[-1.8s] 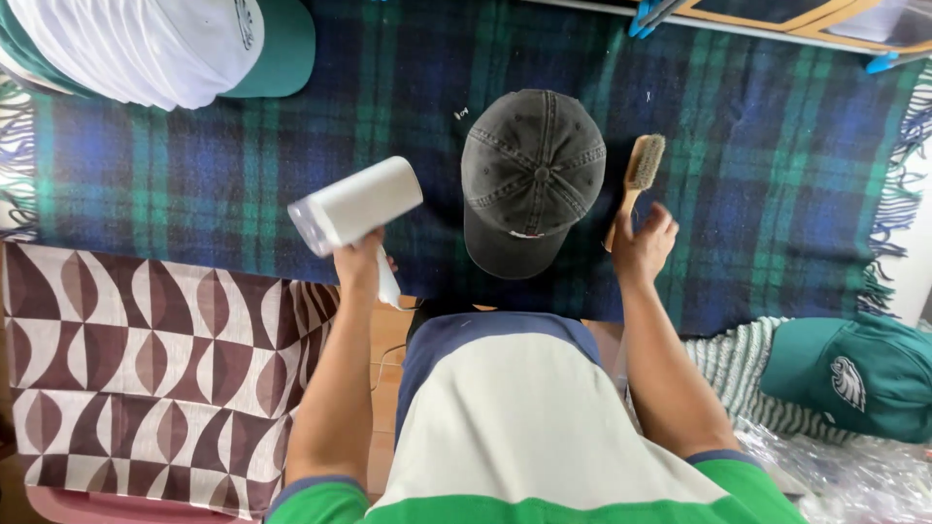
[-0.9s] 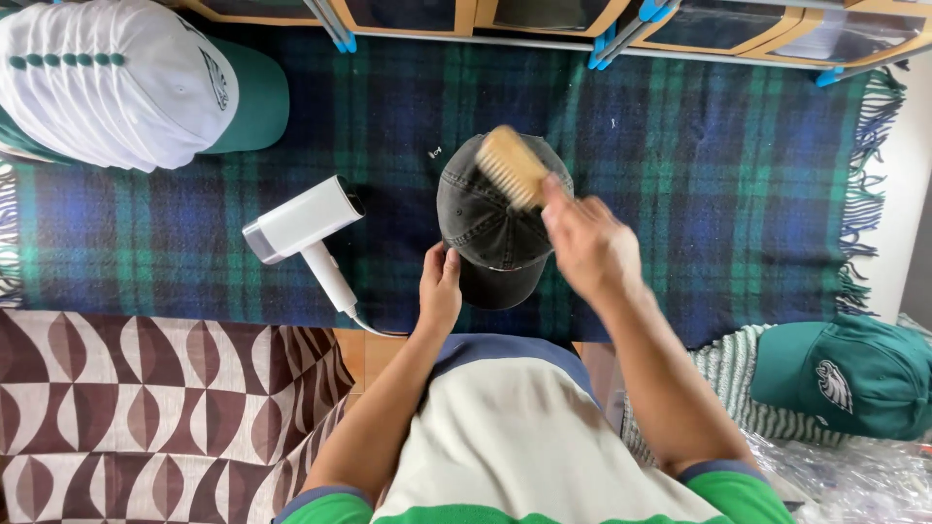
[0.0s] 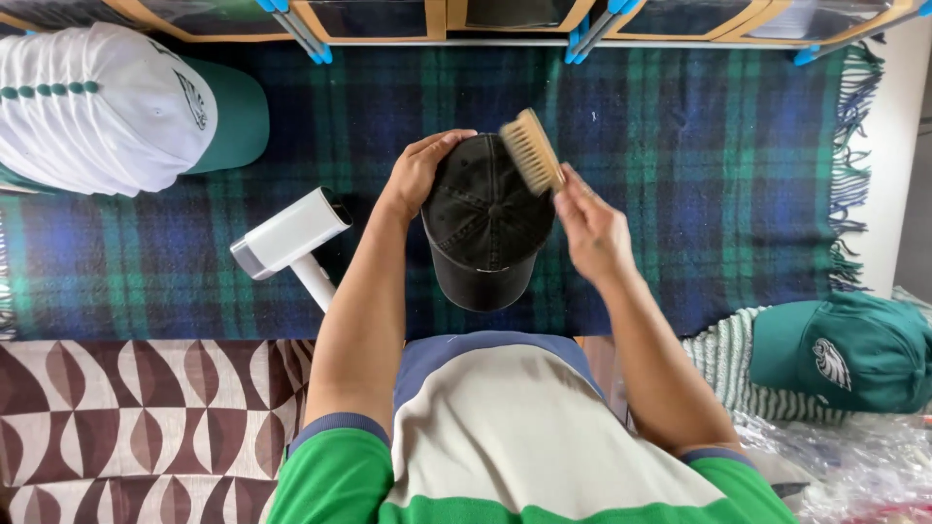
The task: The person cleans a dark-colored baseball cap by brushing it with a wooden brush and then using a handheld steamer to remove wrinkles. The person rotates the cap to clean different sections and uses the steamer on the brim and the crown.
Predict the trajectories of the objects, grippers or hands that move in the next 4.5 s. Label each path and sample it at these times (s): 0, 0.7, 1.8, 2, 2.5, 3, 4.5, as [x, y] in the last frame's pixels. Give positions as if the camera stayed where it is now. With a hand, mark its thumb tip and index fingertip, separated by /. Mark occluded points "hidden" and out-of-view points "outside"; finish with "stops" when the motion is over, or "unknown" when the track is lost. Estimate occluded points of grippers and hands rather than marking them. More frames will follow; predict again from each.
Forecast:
wooden brush: [539, 163] [562, 248] [518, 178] [469, 159] [516, 127] [410, 148] [419, 214]
left hand: [459, 137]/[477, 135] [456, 133]/[474, 138] [535, 229]/[512, 192] [467, 203]/[453, 184] [493, 136]/[477, 145] [413, 168]/[391, 178] [414, 248]/[417, 259]
right hand: [555, 198]/[555, 176] [582, 265]/[578, 246] [525, 232]/[535, 210] [497, 237]/[496, 215] [499, 244]/[493, 235] [499, 241]/[491, 231] [529, 161]/[519, 152]

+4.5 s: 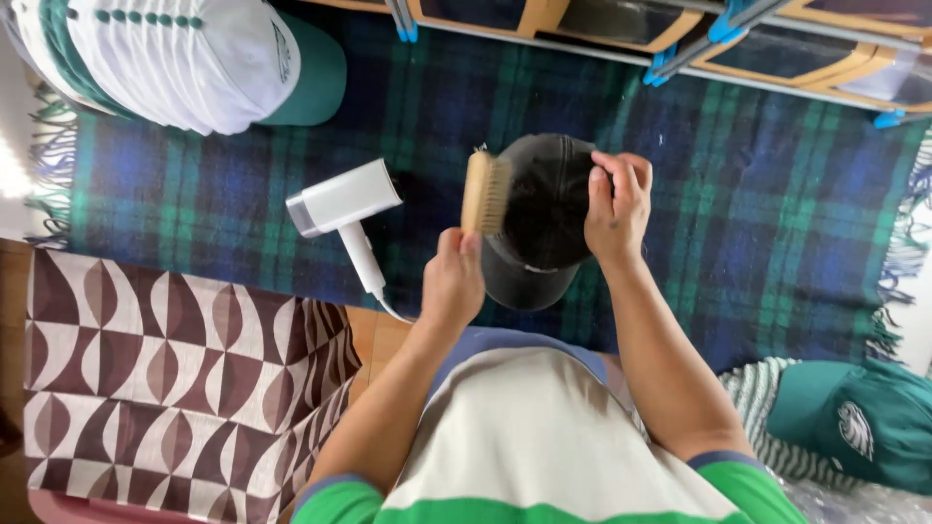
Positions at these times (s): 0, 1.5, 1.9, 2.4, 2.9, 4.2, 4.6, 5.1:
dark gray baseball cap: [539, 218] [539, 218] [556, 208] [551, 214] [546, 210] [553, 222] [544, 228] [568, 136]
wooden brush: [481, 204] [560, 241] [499, 274] [507, 290] [624, 301] [662, 233] stops
left hand: [470, 235]/[467, 246] [488, 292]/[489, 286] [435, 253]/[483, 257] [426, 255]/[479, 259] [478, 264]/[482, 268] [456, 247]/[459, 245] [479, 200]/[480, 184] [507, 98]/[507, 90]
right hand: [603, 172]/[596, 161] [574, 284]/[582, 252] [526, 309]/[523, 279] [519, 320]/[524, 295] [614, 325]/[631, 330] [650, 260]/[664, 252] [625, 202]/[599, 190] [653, 95]/[628, 99]

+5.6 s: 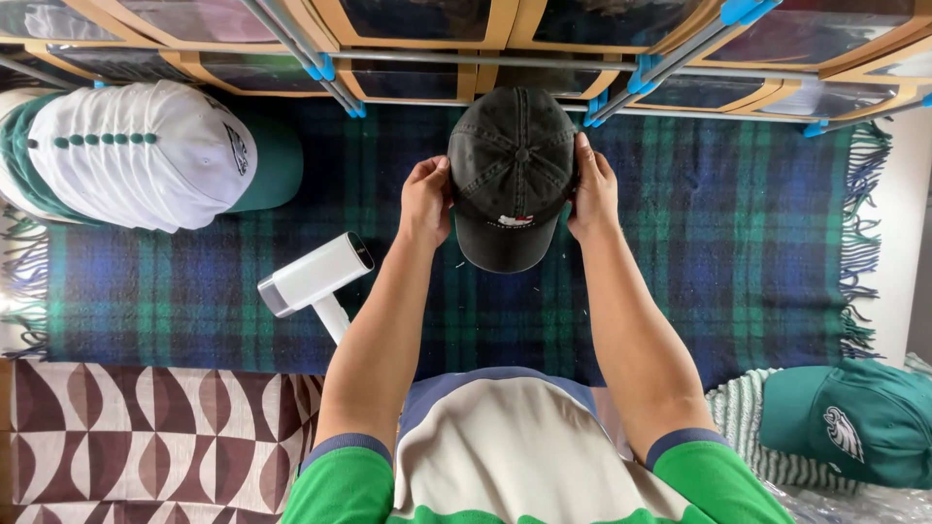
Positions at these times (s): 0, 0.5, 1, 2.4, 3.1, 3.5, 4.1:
dark gray baseball cap: [511, 178] [513, 258] [496, 310] [497, 316] [503, 332] [498, 329] [507, 334]
left hand: [447, 159]/[450, 161] [437, 252]/[436, 253] [436, 289]/[427, 278] [456, 297]/[464, 296] [446, 276]/[452, 274] [426, 293]/[438, 311] [443, 295]/[446, 299]
right hand: [580, 136]/[570, 148] [598, 232]/[589, 215] [549, 280]/[560, 263] [552, 286]/[543, 288] [585, 292]/[539, 274] [566, 291]/[530, 286] [585, 287]/[569, 287]

